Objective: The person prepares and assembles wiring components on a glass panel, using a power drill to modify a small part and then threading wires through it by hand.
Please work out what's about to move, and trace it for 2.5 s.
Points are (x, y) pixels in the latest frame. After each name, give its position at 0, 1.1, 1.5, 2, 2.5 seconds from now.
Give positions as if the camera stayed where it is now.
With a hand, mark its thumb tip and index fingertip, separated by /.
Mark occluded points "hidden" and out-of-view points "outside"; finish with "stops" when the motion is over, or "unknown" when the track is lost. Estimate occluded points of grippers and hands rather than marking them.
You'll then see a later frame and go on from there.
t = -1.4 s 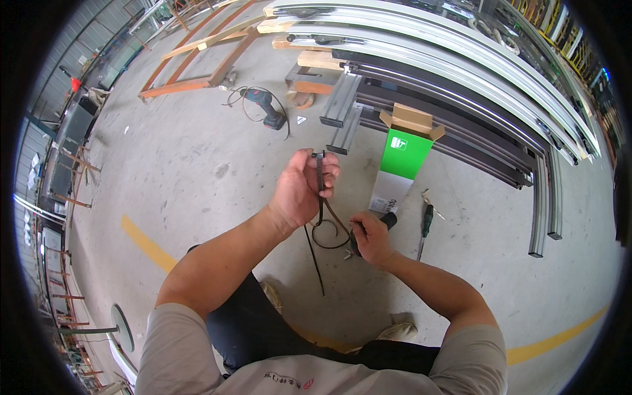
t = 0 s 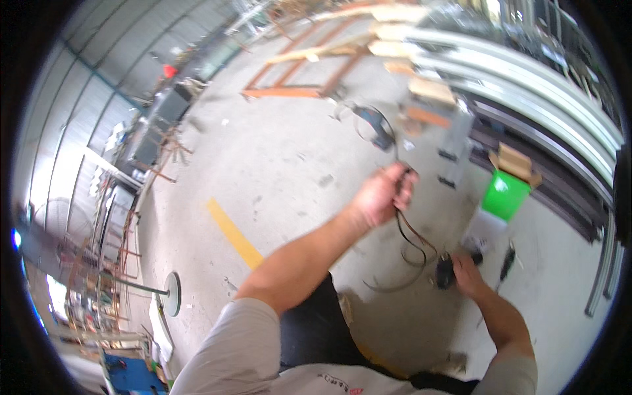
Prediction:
small black part with dangling wires: (400, 202) (374, 155) (367, 147) (378, 155) (386, 154)
blue and black cordless drill: (452, 268) (447, 305) (470, 267) (464, 254) (466, 245)
left hand: (398, 167)/(407, 178) (349, 90)/(365, 110) (329, 80)/(347, 100) (338, 81)/(351, 101) (346, 81)/(363, 98)
right hand: (450, 272)/(448, 257) (448, 299)/(434, 282) (451, 277)/(451, 239) (441, 280)/(471, 250) (448, 263)/(477, 242)

